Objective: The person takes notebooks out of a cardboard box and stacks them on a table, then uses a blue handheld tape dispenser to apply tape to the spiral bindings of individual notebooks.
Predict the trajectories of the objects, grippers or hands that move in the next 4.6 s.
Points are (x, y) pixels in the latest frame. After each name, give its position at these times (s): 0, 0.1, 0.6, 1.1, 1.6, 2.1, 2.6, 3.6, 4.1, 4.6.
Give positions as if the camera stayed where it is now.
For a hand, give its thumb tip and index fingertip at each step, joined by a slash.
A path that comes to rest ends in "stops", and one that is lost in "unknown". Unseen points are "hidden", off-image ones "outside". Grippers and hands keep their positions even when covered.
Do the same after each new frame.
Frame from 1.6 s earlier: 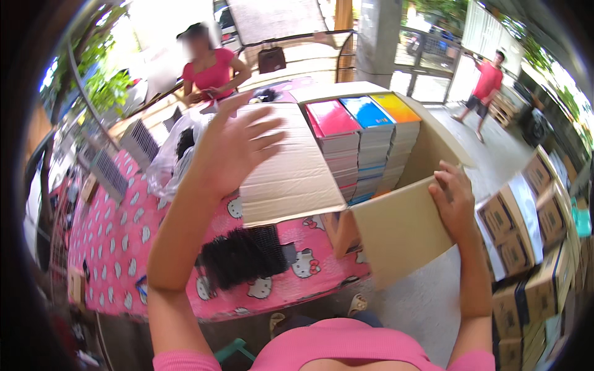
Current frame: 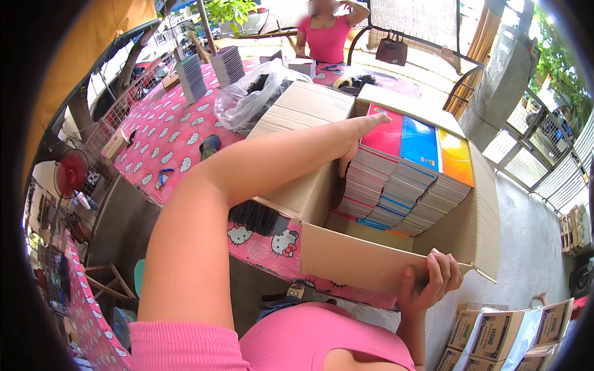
cardboard box: (390, 190) (390, 189) (391, 192) (388, 190) (369, 194) (345, 185) (346, 184) (386, 198) stops
stack of pink notebooks: (379, 144) (381, 142) (381, 143) (382, 140) (373, 143) (391, 135) (390, 135) (386, 131) stops
left hand: (391, 123)/(360, 142) (388, 119)/(366, 144) (392, 112)/(374, 134) (372, 104)/(378, 135) (386, 126)/(394, 128) (393, 99)/(392, 117) (375, 104)/(381, 126) (366, 110)/(380, 134) (364, 105)/(375, 134) (364, 106)/(372, 138)
right hand: (407, 268)/(429, 256) (411, 266)/(433, 255) (410, 266)/(432, 253) (411, 265)/(433, 254) (411, 267)/(437, 247) (412, 256)/(436, 242) (419, 250)/(431, 233) (373, 183)/(373, 132) (373, 175)/(374, 121) (377, 176)/(372, 132)

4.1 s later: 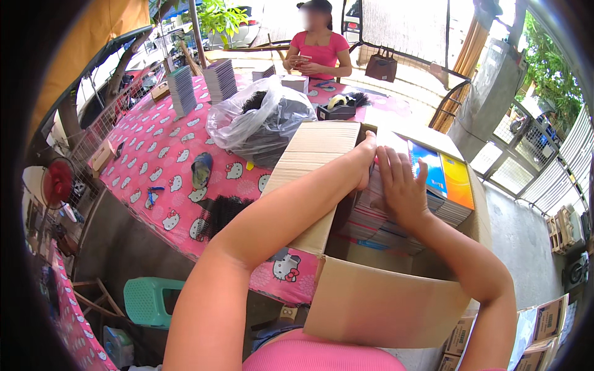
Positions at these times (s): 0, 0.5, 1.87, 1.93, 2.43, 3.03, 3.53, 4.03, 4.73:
cardboard box: (392, 224) (392, 224) (392, 224) (392, 224) (392, 224) (392, 224) (392, 224) (392, 224) (406, 210)
stack of pink notebooks: (387, 158) (389, 155) (387, 160) (388, 159) (388, 160) (393, 169) (391, 164) (225, 117) (165, 146)
right hand: (377, 200)/(381, 149) (380, 201)/(378, 159) (378, 193)/(370, 160) (379, 193)/(369, 160) (380, 196)/(368, 166) (403, 161)/(418, 133) (426, 157)/(423, 151) (428, 159)/(426, 151) (477, 265)/(483, 259)

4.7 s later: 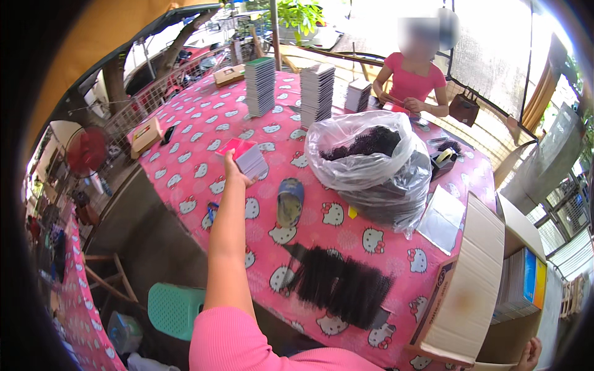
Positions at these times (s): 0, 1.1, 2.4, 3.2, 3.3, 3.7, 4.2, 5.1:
cardboard box: (492, 292) (485, 294) (474, 302) (478, 302) (478, 301) (474, 303) (470, 304) (476, 303)
stack of pink notebooks: hidden hidden (485, 283) (483, 284) (481, 282) (477, 279) (471, 281) (520, 355)
left hand: (232, 147)/(247, 153) (268, 96)/(267, 94) (482, 274)/(469, 267) (482, 278)/(464, 260) (483, 275)/(462, 259) (479, 271)/(467, 263) (481, 270)/(467, 266) (535, 305)/(532, 289)
right hand: (526, 347)/(530, 342) (514, 357)/(506, 361) (519, 365)/(518, 357) (522, 361)/(520, 356) (522, 361)/(520, 356) unknown

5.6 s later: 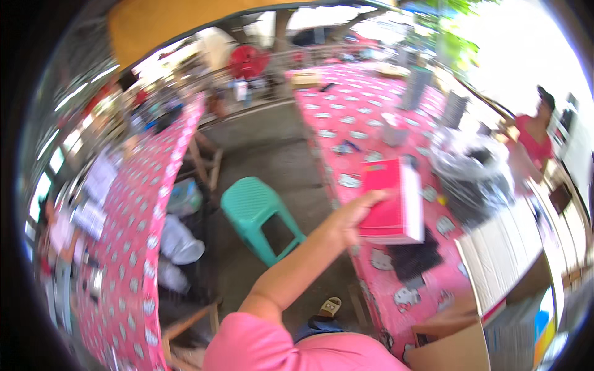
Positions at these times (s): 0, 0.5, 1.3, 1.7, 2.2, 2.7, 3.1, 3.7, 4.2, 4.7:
cardboard box: (497, 306) (493, 318) (484, 334) (479, 348) (482, 344) (489, 319) (498, 311) (487, 324) (498, 335) (509, 335)
stack of pink notebooks: (392, 201) (353, 206) (364, 148) (366, 141) (368, 140) (377, 141) stops
left hand: (386, 191)/(399, 194) (349, 195)/(355, 201) (363, 139)/(365, 147) (363, 132)/(350, 148) (367, 129)/(364, 138) (347, 104)/(344, 107) (480, 140)/(486, 136) (517, 300)/(513, 286) (498, 279)/(498, 270) (477, 293)/(481, 280)

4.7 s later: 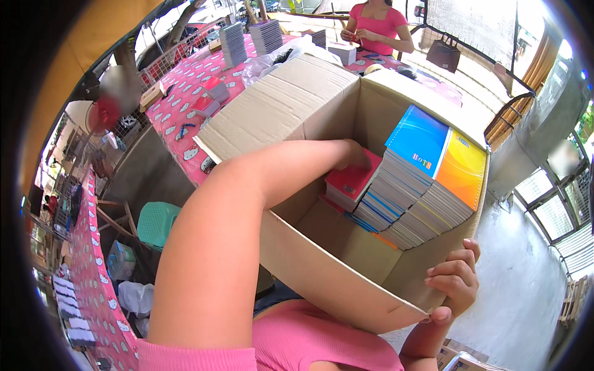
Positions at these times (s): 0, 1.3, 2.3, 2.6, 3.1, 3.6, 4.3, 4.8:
cardboard box: (367, 190) (330, 179) (338, 175) (335, 171) (338, 171) (336, 170) (341, 164) (341, 166)
right hand: (429, 323)/(430, 282) (444, 302)/(430, 268) stops

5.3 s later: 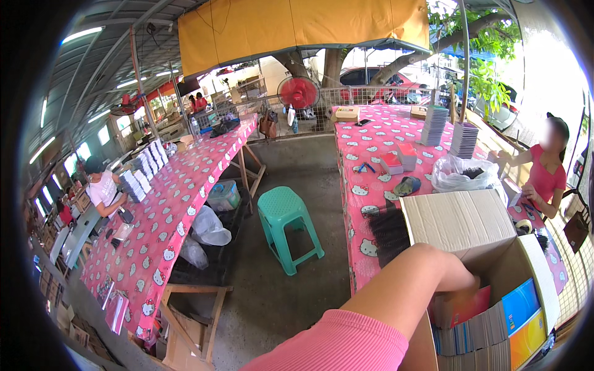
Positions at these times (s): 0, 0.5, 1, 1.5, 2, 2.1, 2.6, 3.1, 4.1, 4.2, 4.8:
cardboard box: (475, 292) (473, 291) (474, 292) (475, 290) (457, 312) (458, 310) (465, 256) stops
stack of pink notebooks: hidden hidden hidden (466, 305) (494, 253) (485, 238) (396, 177) (356, 141) (392, 159) (397, 160) (397, 161)
right hand: outside outside outside outside outside outside (416, 267)/(476, 161) (366, 154)/(385, 134) (397, 153)/(397, 164) (403, 155)/(401, 166) (403, 145)/(414, 160)

